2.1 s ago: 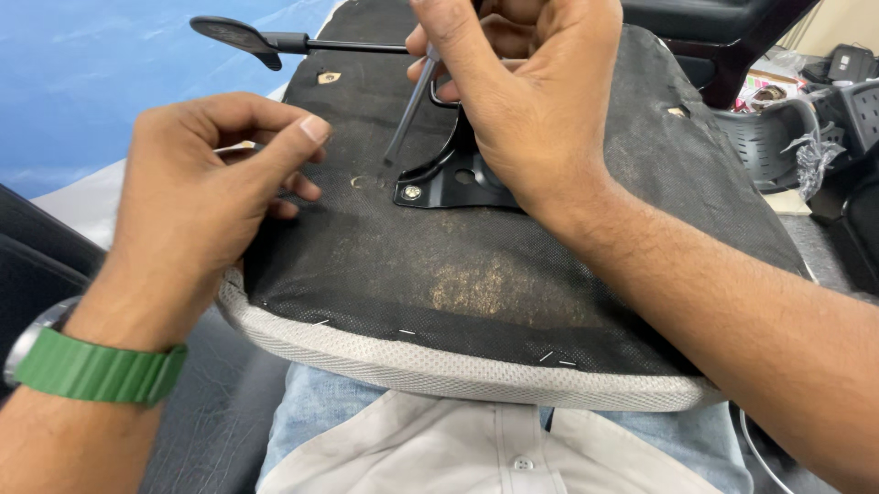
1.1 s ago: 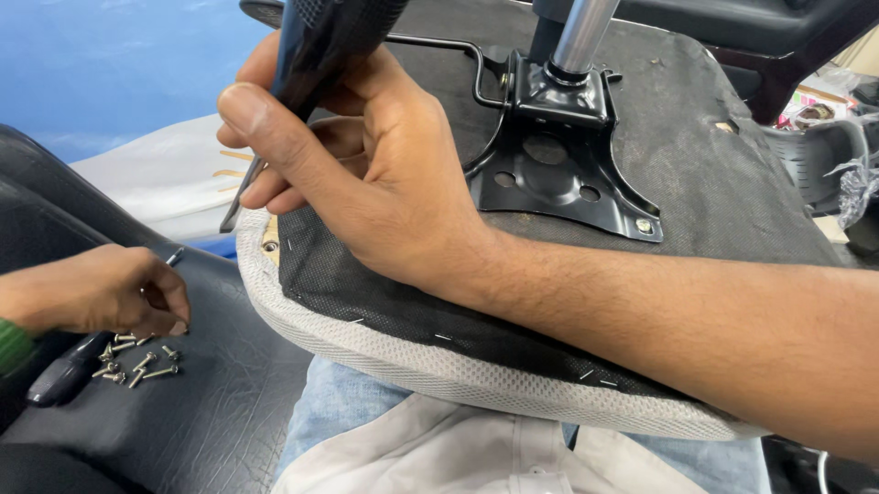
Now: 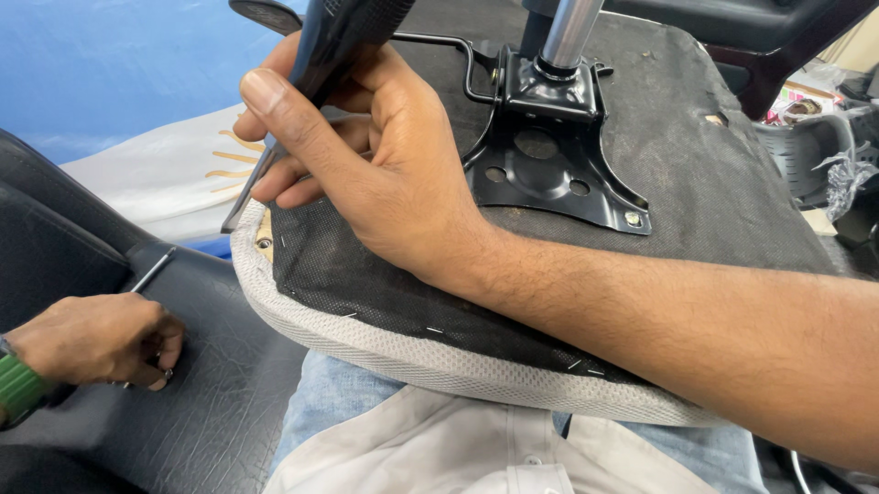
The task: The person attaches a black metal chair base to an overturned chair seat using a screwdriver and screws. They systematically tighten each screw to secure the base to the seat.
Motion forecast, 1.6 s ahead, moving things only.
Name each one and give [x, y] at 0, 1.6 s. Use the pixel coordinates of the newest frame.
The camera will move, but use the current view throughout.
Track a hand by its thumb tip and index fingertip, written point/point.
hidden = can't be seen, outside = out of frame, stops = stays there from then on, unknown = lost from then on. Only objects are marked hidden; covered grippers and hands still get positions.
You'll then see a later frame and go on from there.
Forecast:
black-handled screwdriver: [310, 75] [624, 44]
right hand: [257, 97]/[266, 81] outside/[608, 40]

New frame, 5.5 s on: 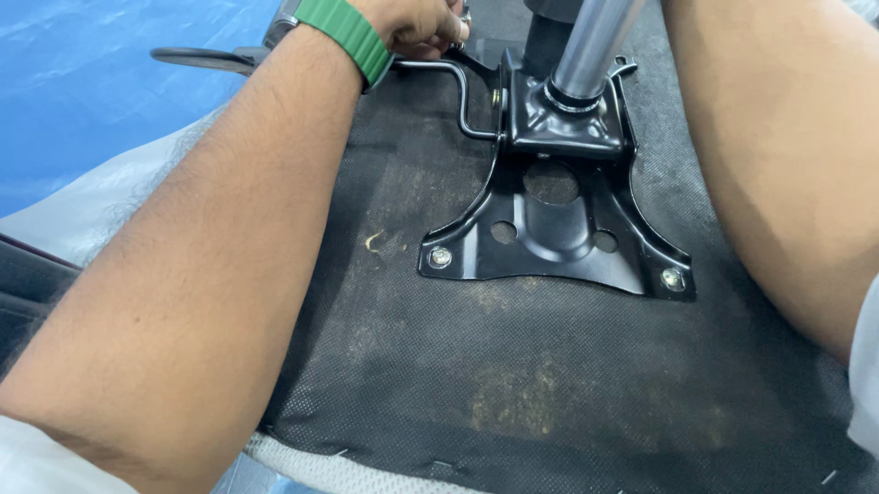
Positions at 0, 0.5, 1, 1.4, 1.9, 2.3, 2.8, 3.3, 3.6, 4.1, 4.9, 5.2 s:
small silver screw: [464, 23] [463, 18] [465, 39] [459, 41] [460, 45] [461, 45] stops
left hand: [461, 23]/[455, 33] [467, 29]/[458, 33] [462, 45]/[456, 34] [459, 54]/[454, 47] [459, 54]/[453, 46] [457, 62]/[455, 49] [459, 64]/[454, 52] [459, 63]/[453, 49] [459, 65]/[453, 52] [461, 64]/[456, 53] [472, 62]/[456, 53] [468, 55]/[460, 51]

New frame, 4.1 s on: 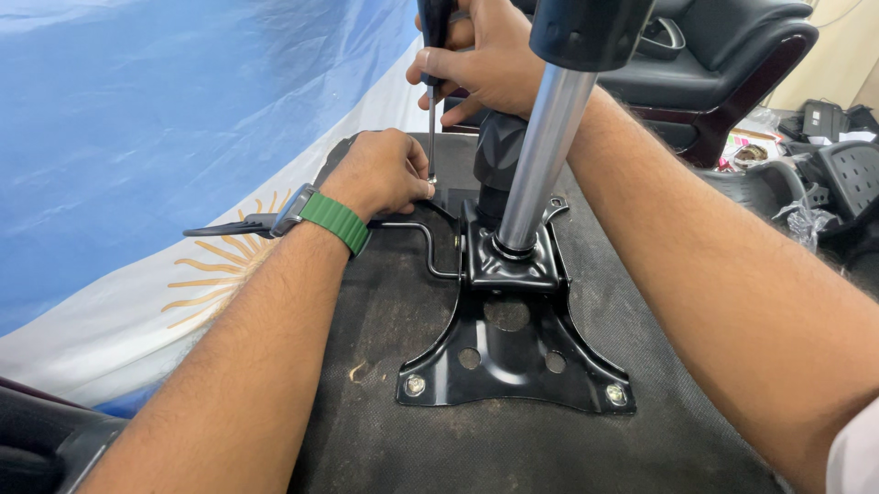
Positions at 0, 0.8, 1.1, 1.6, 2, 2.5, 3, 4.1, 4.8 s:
right hand: [421, 55]/[431, 28] [419, 63]/[424, 67] [418, 59]/[423, 65] [417, 57]/[436, 23] [422, 66]/[435, 14] [417, 62]/[440, 21] [426, 55]/[442, 1] [413, 73]/[432, 7] [414, 59]/[429, 25]

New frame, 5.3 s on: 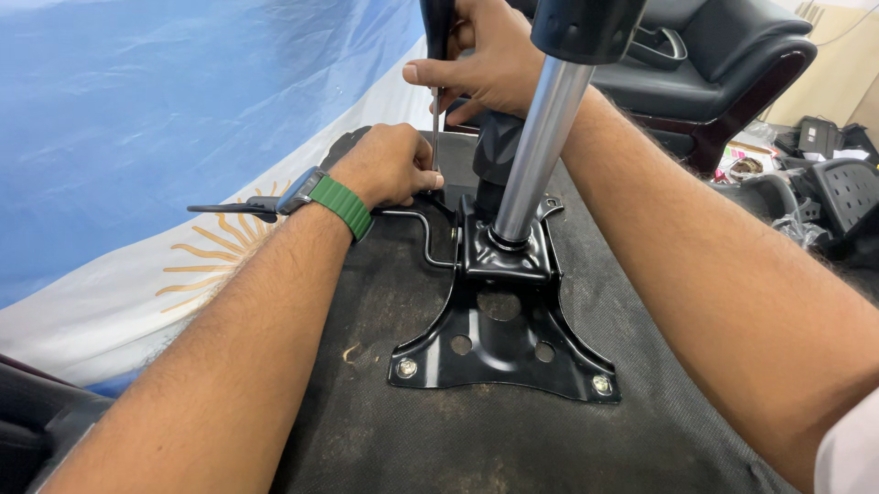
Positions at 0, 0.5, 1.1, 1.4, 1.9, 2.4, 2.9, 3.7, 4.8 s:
right hand: [410, 68]/[434, 38] [439, 48]/[449, 34] [440, 49]/[443, 34] [437, 55]/[432, 68] [436, 60]/[435, 63] [425, 60]/[431, 65] [418, 58]/[435, 62] [422, 44]/[431, 50] [414, 45]/[444, 62]

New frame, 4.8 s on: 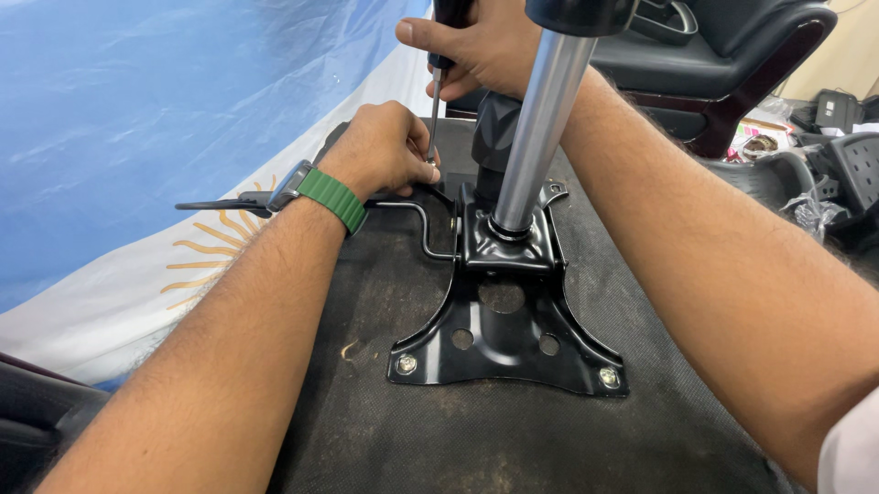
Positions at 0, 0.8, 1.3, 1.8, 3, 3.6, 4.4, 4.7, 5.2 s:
left hand: [435, 177]/[424, 168] [435, 178]/[423, 170] [435, 178]/[423, 171] [436, 177]/[423, 169] [441, 146]/[431, 150] [439, 143]/[436, 148] [429, 176]/[430, 160] stops
right hand: [406, 27]/[439, 44] [409, 24]/[442, 49] [421, 13]/[435, 36] [417, 15]/[439, 44] [415, 32]/[430, 39] [410, 30]/[431, 32] [409, 22]/[435, 27] [414, 19]/[436, 13] [426, 25]/[434, 29]

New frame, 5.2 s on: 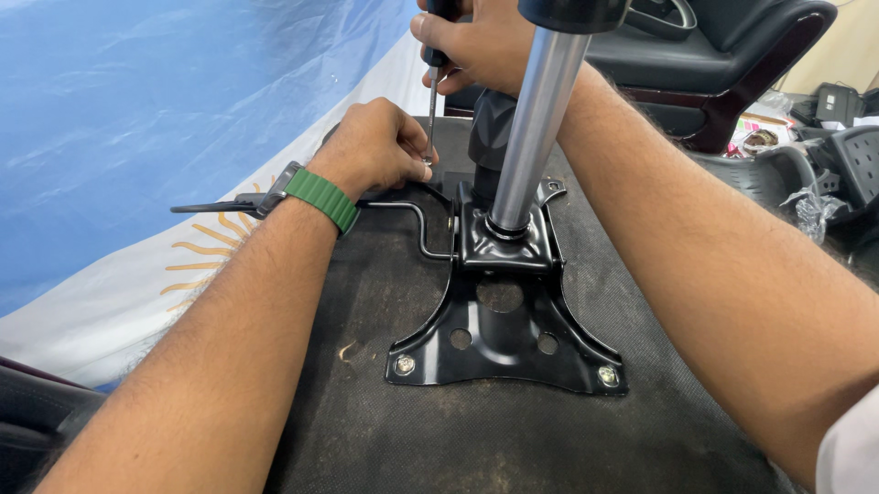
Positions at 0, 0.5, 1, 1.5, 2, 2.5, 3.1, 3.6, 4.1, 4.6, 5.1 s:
right hand: [420, 22]/[429, 26] [398, 35]/[426, 33] [406, 30]/[422, 21] [395, 37]/[422, 34] [414, 14]/[435, 35] [413, 13]/[436, 46] [414, 11]/[434, 49] [416, 10]/[436, 49] [417, 8]/[435, 45] [419, 13]/[439, 36] [415, 18]/[438, 38]

